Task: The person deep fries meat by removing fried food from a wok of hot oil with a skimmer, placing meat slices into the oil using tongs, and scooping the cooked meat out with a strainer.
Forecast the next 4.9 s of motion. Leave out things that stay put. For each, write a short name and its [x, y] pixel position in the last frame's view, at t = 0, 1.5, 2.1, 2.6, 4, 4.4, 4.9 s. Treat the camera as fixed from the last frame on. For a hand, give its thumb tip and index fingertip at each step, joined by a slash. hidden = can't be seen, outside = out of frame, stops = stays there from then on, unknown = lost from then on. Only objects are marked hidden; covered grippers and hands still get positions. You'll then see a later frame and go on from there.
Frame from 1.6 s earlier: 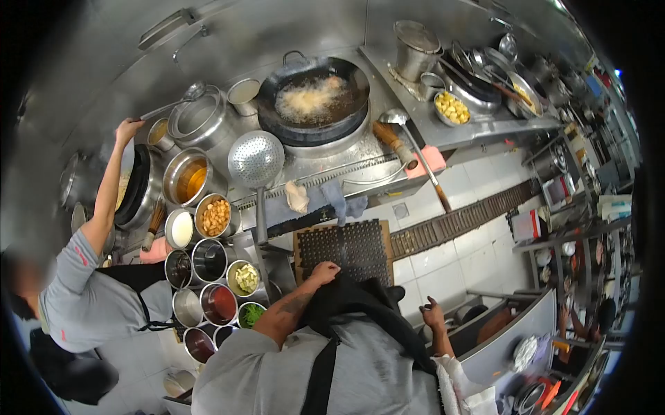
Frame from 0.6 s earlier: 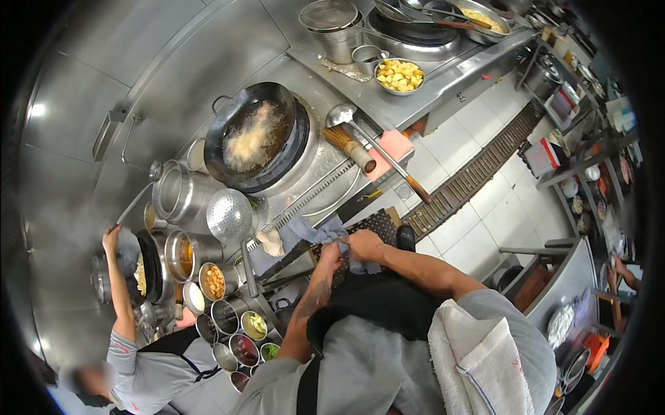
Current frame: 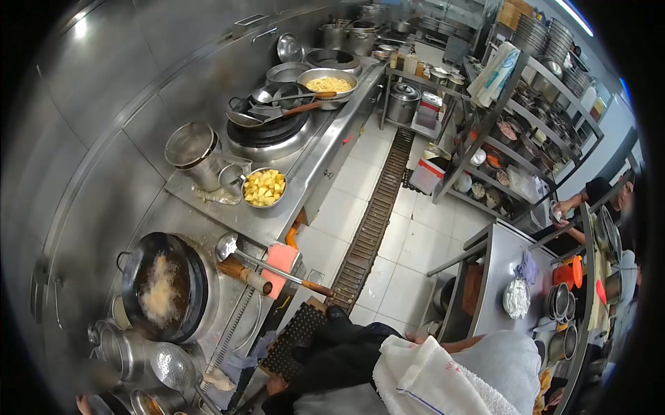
round wire mesh skimmer: [191, 145] [191, 145] [184, 150] [148, 190] [145, 275] [156, 283] [167, 246]
left hand: [280, 372]/[284, 377] [292, 381]/[289, 383] [289, 400]/[286, 400] [340, 414]/[335, 413] [275, 400]/[278, 399] [233, 394]/[235, 384] outside
right hand: [404, 333]/[397, 347] [353, 320]/[364, 319] [241, 156]/[249, 151] [211, 259]/[201, 259] [189, 268]/[193, 272] [213, 276]/[213, 277] [224, 255]/[223, 255]

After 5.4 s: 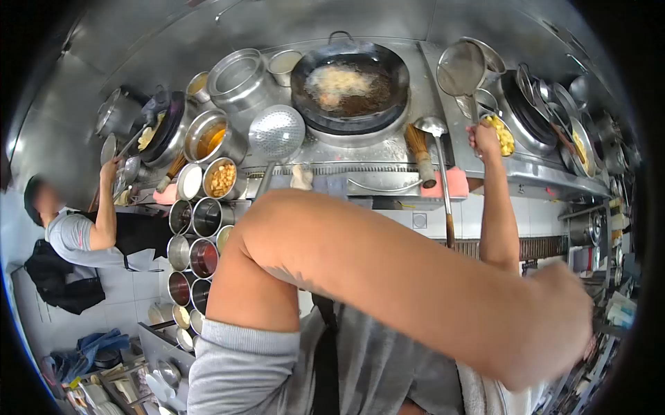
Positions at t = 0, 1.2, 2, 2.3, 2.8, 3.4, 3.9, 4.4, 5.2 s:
round wire mesh skimmer: [461, 71] [330, 49] [377, 67] [381, 46] [390, 44] [394, 70] [344, 32] [347, 43] [364, 39]
left hand: [529, 349]/[525, 334] [294, 131]/[296, 127] [317, 119]/[322, 122] [316, 125]/[317, 123] [330, 116]/[331, 116] [332, 118]/[331, 117] [312, 120]/[313, 118] [300, 123]/[303, 119] [317, 114]/[317, 111]
right hand: [474, 125]/[469, 122] [454, 187]/[451, 178] [440, 292]/[437, 291] [444, 274]/[440, 275] [445, 287]/[443, 288] [450, 283]/[447, 284] [448, 266]/[446, 264] [424, 283]/[424, 284] [441, 280]/[439, 279]

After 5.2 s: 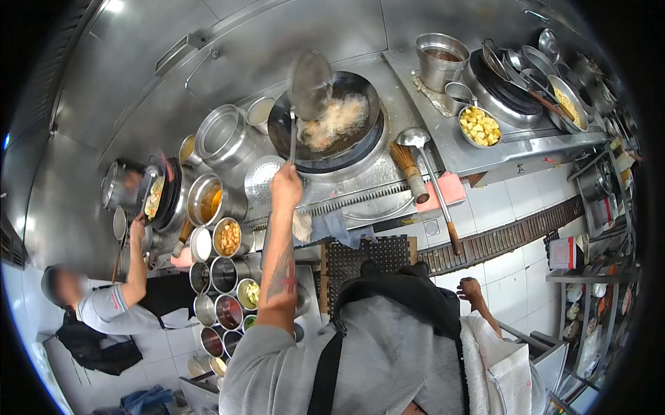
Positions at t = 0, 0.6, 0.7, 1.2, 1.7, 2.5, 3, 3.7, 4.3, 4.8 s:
round wire mesh skimmer: [310, 87] [299, 71] [302, 91] [300, 83] [298, 88] [304, 97] [343, 71] [364, 48] [340, 83] [308, 93]
left hand: [293, 167]/[293, 163] [292, 154]/[293, 150] [286, 153]/[286, 149] [286, 147]/[286, 144] [283, 139]/[282, 139] [287, 151]/[291, 150] [324, 127]/[327, 126] [350, 122]/[347, 117] [326, 155]/[325, 155] [298, 181]/[297, 174]
right hand: [458, 285]/[456, 285] [464, 282]/[461, 280] [463, 281]/[460, 279] [464, 288]/[462, 287] [460, 295]/[458, 296] [466, 293]/[466, 293] [478, 298]/[475, 299] [477, 282]/[473, 280] [470, 290]/[467, 287] [463, 302]/[463, 301]

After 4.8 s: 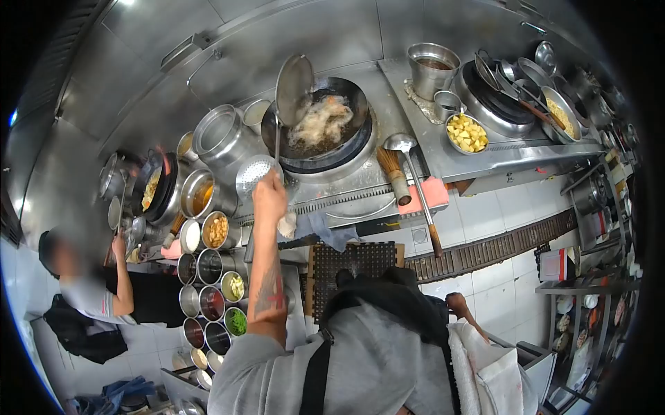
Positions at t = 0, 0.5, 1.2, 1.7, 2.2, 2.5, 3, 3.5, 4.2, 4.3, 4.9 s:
round wire mesh skimmer: [294, 92] [305, 112] [317, 97] [314, 94] [315, 75] [313, 76] [264, 99] [323, 112] [305, 95] [294, 100] [300, 127]
left hand: [279, 172]/[280, 166] [280, 153]/[280, 151] [293, 137]/[292, 138] [291, 166]/[291, 164] [299, 152]/[298, 151] [298, 147]/[297, 143] [252, 160]/[252, 159] [278, 163]/[284, 161] [276, 164]/[280, 163] [269, 171]/[275, 168] [273, 175]/[278, 175]
right hand: [446, 307]/[446, 306] [435, 296]/[436, 291] [441, 311]/[441, 309] [446, 305]/[445, 303] [455, 293]/[453, 292] [454, 290]/[450, 291] [450, 303]/[450, 304] [442, 303]/[444, 299] [445, 292]/[443, 289] [444, 292]/[442, 290] [447, 288]/[447, 286]

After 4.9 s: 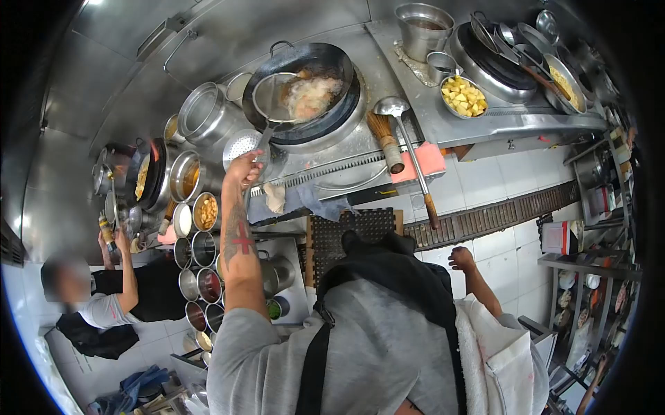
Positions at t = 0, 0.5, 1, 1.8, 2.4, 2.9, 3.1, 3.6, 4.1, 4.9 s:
round wire mesh skimmer: [279, 99] [305, 67] [303, 81] [301, 83] [303, 56] [271, 58] [294, 76] [255, 57] [285, 75] [294, 58]
left hand: [254, 152]/[260, 151] [263, 139]/[267, 138] [259, 153]/[260, 151] [274, 145]/[281, 143] [261, 146]/[263, 141] [263, 148]/[263, 144] [269, 149]/[269, 146] [251, 131]/[252, 131] [269, 142]/[270, 142] [273, 128]/[273, 126]
right hand: [446, 260]/[446, 258] [452, 268]/[449, 270] [445, 268]/[442, 264] [443, 276]/[444, 272] [441, 266]/[439, 265] [449, 256]/[446, 258] [450, 258]/[446, 260] [447, 270]/[447, 268] [446, 272]/[447, 268] [442, 282]/[441, 278]

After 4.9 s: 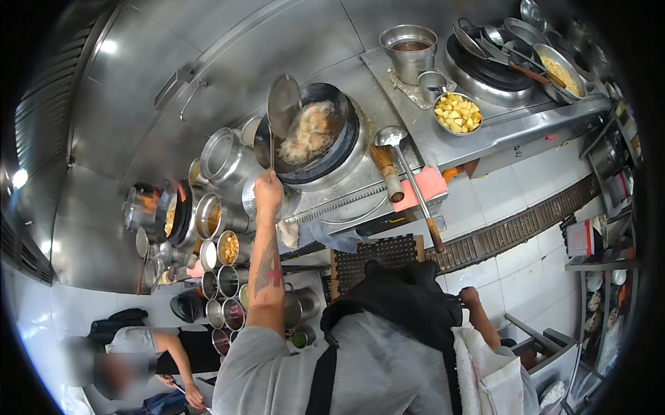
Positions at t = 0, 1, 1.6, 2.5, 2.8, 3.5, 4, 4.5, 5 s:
round wire mesh skimmer: [284, 108] [240, 130] [273, 135] [292, 132] [287, 130] [296, 90] [344, 50] [253, 116] [239, 131]
left hand: [273, 173]/[274, 172] [226, 194]/[227, 192] [254, 183]/[260, 182] [268, 206]/[271, 203] [268, 194]/[272, 193] [282, 147]/[289, 146] [318, 88]/[317, 90] [233, 165]/[232, 164] [224, 180]/[225, 180]
right hand: [458, 304]/[458, 300] [388, 240]/[386, 227] [388, 247]/[395, 241] [463, 274]/[464, 274] [469, 285]/[468, 279] [452, 276]/[454, 274] [459, 320]/[461, 315] [477, 260]/[477, 256] [464, 270]/[465, 271]

